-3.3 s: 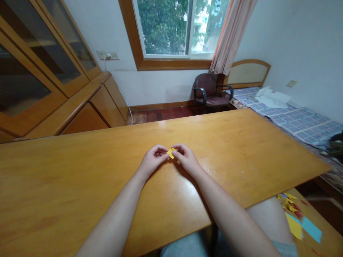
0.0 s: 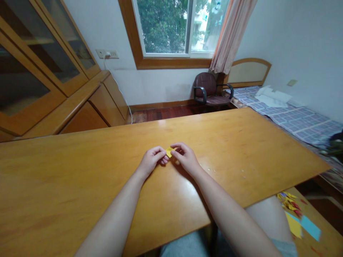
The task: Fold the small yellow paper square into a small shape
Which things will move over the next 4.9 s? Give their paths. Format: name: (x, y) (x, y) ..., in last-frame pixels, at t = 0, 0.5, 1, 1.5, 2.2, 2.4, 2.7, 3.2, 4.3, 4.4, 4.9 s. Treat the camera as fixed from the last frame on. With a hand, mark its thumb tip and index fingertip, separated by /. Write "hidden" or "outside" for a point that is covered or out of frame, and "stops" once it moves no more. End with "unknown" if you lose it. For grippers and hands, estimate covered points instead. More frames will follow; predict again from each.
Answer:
right hand: (173, 152)/(171, 148) (174, 152)/(171, 150) (173, 151)/(171, 146) (175, 151)/(170, 147) (171, 152)/(171, 152) (172, 151)/(171, 152) (172, 152)/(171, 154) (171, 154)/(169, 155) stops

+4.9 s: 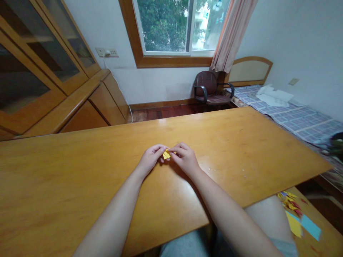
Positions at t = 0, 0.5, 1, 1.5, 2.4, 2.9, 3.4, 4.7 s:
right hand: (172, 153)/(168, 152) (174, 149)/(172, 149) (173, 152)/(170, 152) (171, 152)/(169, 152) (171, 152)/(170, 152) (169, 154)/(171, 145) (171, 152)/(172, 145) (173, 149)/(173, 150)

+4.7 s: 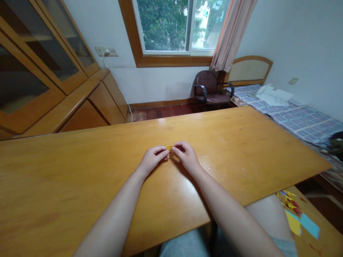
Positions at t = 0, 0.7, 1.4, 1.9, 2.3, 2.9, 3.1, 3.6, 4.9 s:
left hand: (170, 152)/(169, 156) (169, 152)/(166, 149) (168, 150)/(165, 150) (168, 151)/(167, 152) (169, 151)/(166, 151) (168, 151)/(165, 145) (167, 150)/(166, 146) stops

